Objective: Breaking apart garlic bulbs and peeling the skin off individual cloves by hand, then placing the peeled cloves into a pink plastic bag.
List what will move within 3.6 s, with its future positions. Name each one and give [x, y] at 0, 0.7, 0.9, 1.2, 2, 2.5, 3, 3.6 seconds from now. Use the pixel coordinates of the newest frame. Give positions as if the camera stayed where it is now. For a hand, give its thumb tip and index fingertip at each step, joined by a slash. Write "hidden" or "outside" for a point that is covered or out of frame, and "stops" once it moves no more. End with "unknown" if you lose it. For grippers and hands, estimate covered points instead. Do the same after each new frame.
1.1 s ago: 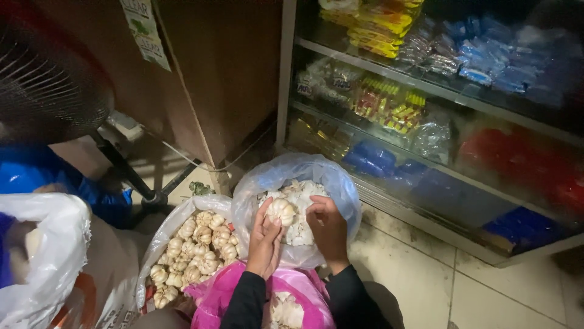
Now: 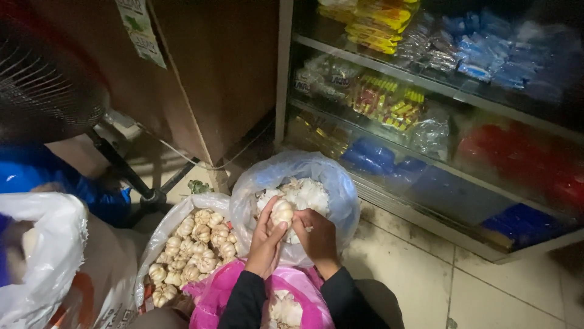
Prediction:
left hand: [286, 226]/[276, 198] [285, 224]/[275, 198] [285, 224]/[274, 198] [286, 225]/[273, 198] [289, 235]/[286, 205] [289, 231]/[287, 208] [286, 234]/[283, 212] [282, 234]/[284, 215]

